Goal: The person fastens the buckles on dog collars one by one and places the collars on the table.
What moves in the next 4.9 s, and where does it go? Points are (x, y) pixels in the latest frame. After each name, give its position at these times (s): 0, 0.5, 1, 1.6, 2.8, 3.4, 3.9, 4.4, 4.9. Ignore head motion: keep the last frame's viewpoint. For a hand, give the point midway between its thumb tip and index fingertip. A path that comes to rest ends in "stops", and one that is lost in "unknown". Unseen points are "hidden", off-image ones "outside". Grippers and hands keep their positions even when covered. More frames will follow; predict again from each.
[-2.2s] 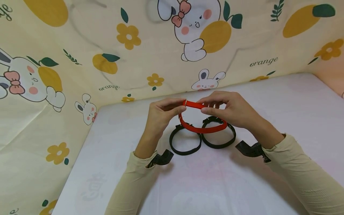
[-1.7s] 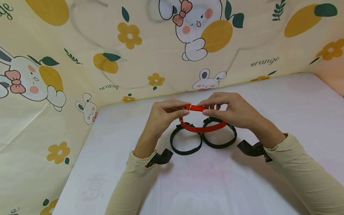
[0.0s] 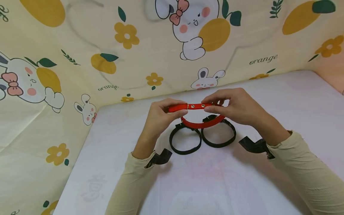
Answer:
red dog collar: (202, 115) (202, 119) (202, 122) (204, 121) (199, 119) (194, 118) (194, 117) stops
left hand: (190, 108) (193, 111) (196, 113) (193, 106) (198, 110) (197, 111) (197, 109) (195, 107) (192, 105)
right hand: (207, 108) (204, 112) (200, 114) (206, 109) (203, 96) (203, 108) (201, 107) (201, 111) (204, 111)

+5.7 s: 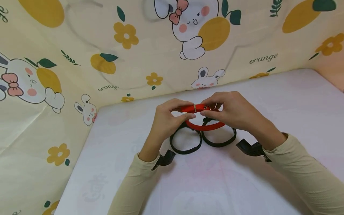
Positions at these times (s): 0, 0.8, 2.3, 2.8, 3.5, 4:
red dog collar: (204, 117) (207, 116) (203, 113) (201, 112) (199, 110) (197, 109)
left hand: (196, 109) (187, 105) (196, 104) (193, 102) (189, 103) (187, 101)
right hand: (205, 112) (208, 108) (208, 102) stops

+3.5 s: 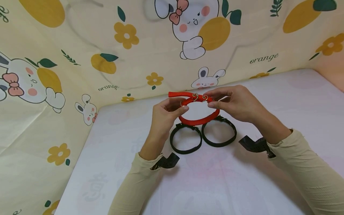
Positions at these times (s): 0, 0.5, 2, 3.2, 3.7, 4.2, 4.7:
red dog collar: (199, 110) (198, 109) (200, 116) (198, 120) (200, 116) (203, 114) (203, 113)
left hand: (189, 103) (187, 101) (198, 110) (202, 112) (196, 107) (193, 106) (191, 105)
right hand: (210, 101) (210, 102) (204, 103) (204, 114) (202, 110) (205, 104) (207, 104)

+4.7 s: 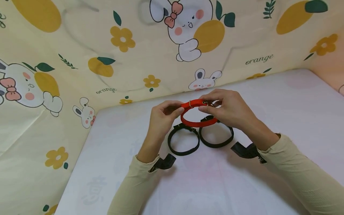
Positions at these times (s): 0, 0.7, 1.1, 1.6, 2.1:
red dog collar: (199, 113) (201, 114) (190, 109) stops
left hand: (187, 107) (191, 107) (176, 100) (175, 100) (179, 108)

